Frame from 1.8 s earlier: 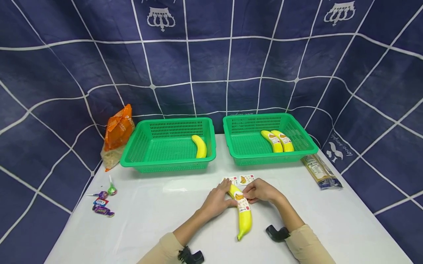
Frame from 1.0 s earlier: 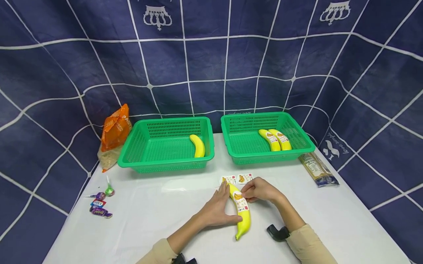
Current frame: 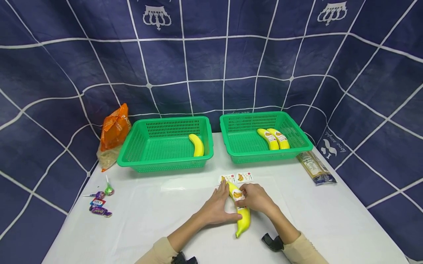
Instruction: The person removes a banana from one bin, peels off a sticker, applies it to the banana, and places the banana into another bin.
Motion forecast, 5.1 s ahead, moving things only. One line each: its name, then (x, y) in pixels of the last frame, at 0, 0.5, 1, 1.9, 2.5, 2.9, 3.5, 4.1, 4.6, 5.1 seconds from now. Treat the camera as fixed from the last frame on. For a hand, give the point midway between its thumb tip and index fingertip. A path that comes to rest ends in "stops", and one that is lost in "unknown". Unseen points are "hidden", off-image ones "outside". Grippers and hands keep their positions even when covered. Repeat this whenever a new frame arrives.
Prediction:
yellow banana: (243, 208) (242, 208) (242, 208) (242, 207) (247, 209) (261, 196) (272, 156) (266, 136) (261, 131) (259, 136)
right hand: (236, 202) (236, 204) (237, 205) (237, 203) (242, 204) (256, 192) (266, 151) (261, 133) (257, 128) (257, 134)

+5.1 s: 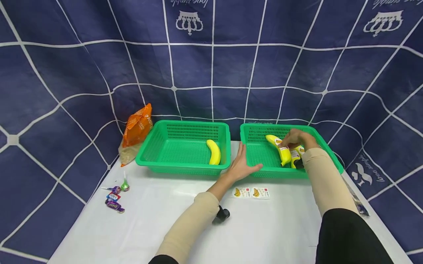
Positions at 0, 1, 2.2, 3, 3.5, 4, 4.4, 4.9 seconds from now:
left hand: (252, 154) (252, 154) (252, 155) (256, 153) (240, 156) (173, 150) (147, 151) (147, 151)
right hand: (280, 147) (284, 154) (283, 145) (282, 149) (282, 150) (279, 150) (275, 152) (260, 151)

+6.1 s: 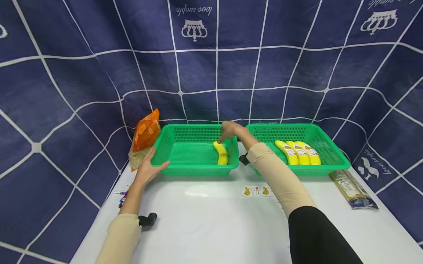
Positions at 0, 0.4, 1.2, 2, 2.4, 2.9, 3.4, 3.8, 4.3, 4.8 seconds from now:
yellow banana: (222, 153) (222, 153) (221, 152) (219, 152) (217, 146) (225, 142) (234, 144) (243, 151) (252, 174) (250, 203)
right hand: (218, 141) (216, 141) (215, 147) (216, 151) (214, 141) (221, 136) (230, 139) (239, 147) (246, 170) (244, 196)

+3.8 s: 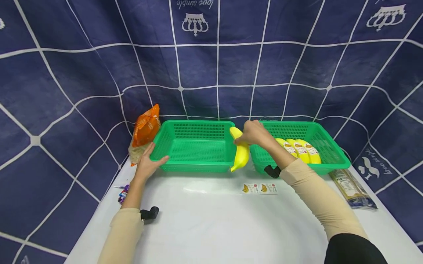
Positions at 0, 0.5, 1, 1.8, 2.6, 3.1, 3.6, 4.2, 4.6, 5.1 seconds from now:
yellow banana: (242, 149) (251, 171) (248, 200) (255, 220) stops
right hand: (239, 145) (245, 168) (242, 193) (250, 215) (250, 215) (250, 215) (249, 216) (248, 215) (249, 214) (252, 195)

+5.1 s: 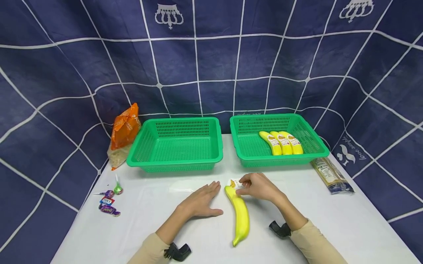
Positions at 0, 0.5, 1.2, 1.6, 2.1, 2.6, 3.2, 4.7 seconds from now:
white sticker with banana picture: (235, 183) (235, 183) (234, 183) (234, 183) (234, 183) (234, 183) (236, 184) (245, 195)
right hand: (237, 191) (231, 185) (230, 187) (230, 187) (230, 186) (231, 184) (235, 182) (247, 192)

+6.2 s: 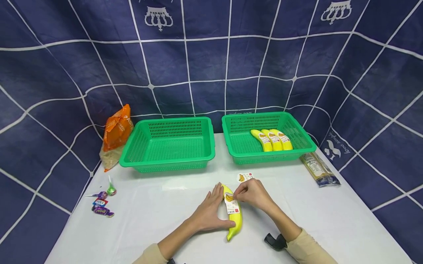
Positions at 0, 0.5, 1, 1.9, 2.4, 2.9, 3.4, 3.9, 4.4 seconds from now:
right hand: (233, 200) (233, 200) (234, 200) (232, 205) (232, 206) (233, 210) stops

